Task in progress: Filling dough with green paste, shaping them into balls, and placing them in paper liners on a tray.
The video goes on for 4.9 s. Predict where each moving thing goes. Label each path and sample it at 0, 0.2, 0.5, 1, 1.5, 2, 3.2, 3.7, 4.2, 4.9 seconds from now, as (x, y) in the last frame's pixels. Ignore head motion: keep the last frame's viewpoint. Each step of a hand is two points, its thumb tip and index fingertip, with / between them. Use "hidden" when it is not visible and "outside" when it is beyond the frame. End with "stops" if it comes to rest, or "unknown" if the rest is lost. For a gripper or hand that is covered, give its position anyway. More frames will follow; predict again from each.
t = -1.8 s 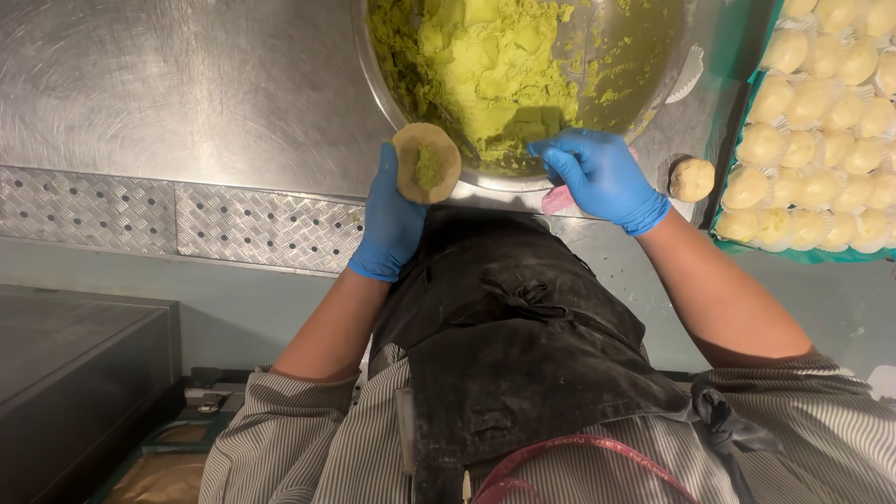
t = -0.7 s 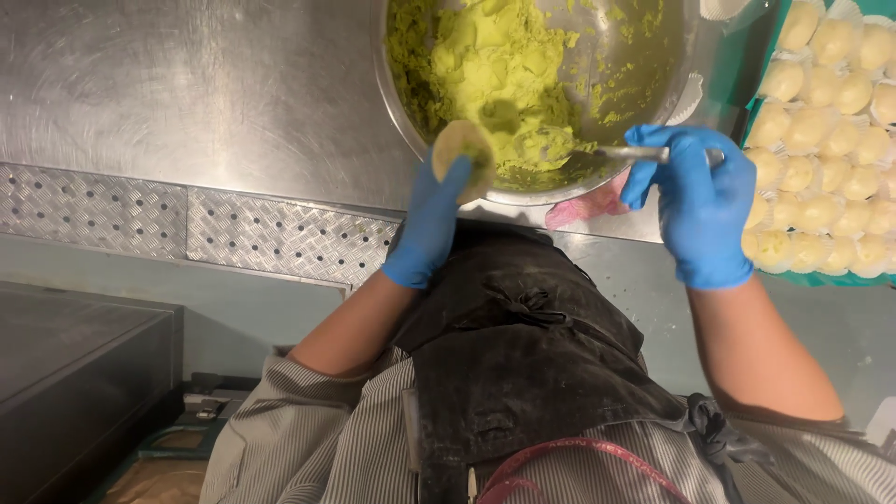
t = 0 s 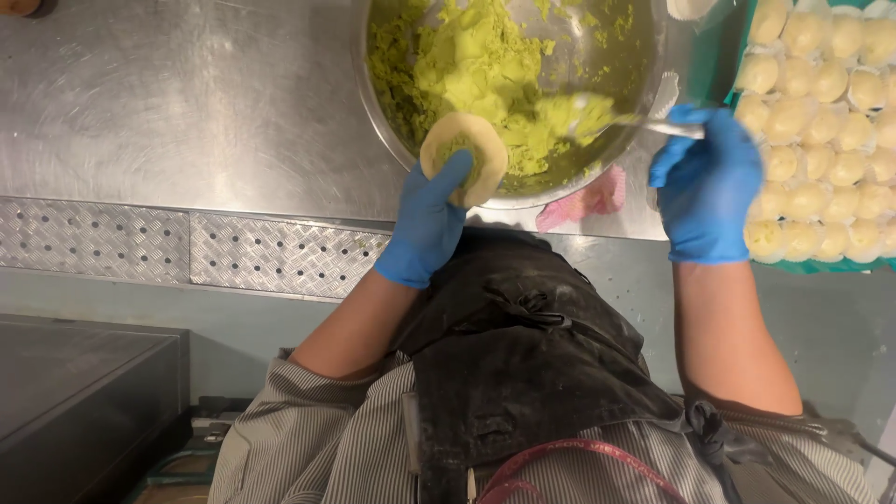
dough piece with green filling: (463, 158) (480, 172) (555, 198) (600, 208) (693, 225) (722, 257) (731, 265) (735, 264) (732, 239) (750, 240)
metal spoon: (637, 123) (599, 146) (610, 128) (649, 65) stops
left hand: (461, 164)/(465, 140) (476, 173)/(476, 154) (559, 219)/(568, 181) (599, 210)/(624, 190) (705, 235)/(726, 195) (746, 264)/(778, 244) (774, 246)/(780, 219) (771, 253)/(782, 234) (755, 221)/(787, 206) (757, 233)/(807, 204)
right hand: (705, 120)/(676, 120) (631, 133)/(644, 117) (560, 235)/(561, 180) (637, 248)/(642, 223) (749, 246)/(758, 231) (753, 263)/(779, 263) (753, 273)/(780, 258) (736, 292)/(779, 275) (760, 253)/(774, 237) (753, 263)/(782, 237)

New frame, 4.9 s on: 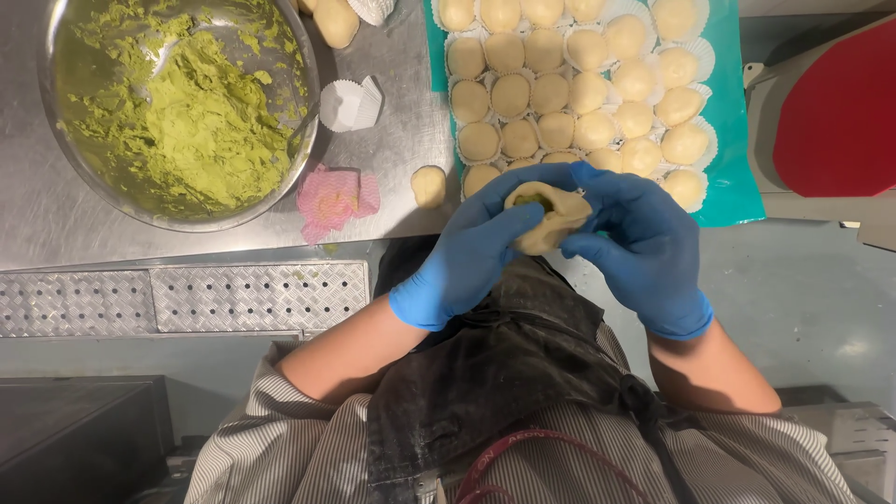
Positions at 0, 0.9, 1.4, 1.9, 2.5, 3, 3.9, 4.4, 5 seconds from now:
dough piece with green filling: (546, 217) (548, 241) (551, 268) (538, 267) (534, 265) (530, 249) (664, 220) (634, 232) (550, 208)
white paper liner: (350, 104) (350, 104) (350, 104) (350, 104) (350, 104) (350, 104) (350, 104) (335, 111) (501, 150)
left hand: (537, 213)/(567, 176) (551, 217)/(580, 190) (494, 193)/(590, 163) (457, 180)/(587, 149) (491, 180)/(600, 182) (477, 181)/(563, 160) (390, 149)/(399, 150) (348, 126)/(352, 126) (464, 140)/(441, 152)
right hand: (565, 234)/(576, 205) (548, 273)/(569, 251) (559, 278)/(575, 262) (557, 257)/(562, 257) (545, 275)/(557, 260) (536, 252)/(552, 242) (752, 185)/(669, 201) (685, 192)/(632, 199) (561, 196)/(542, 159)

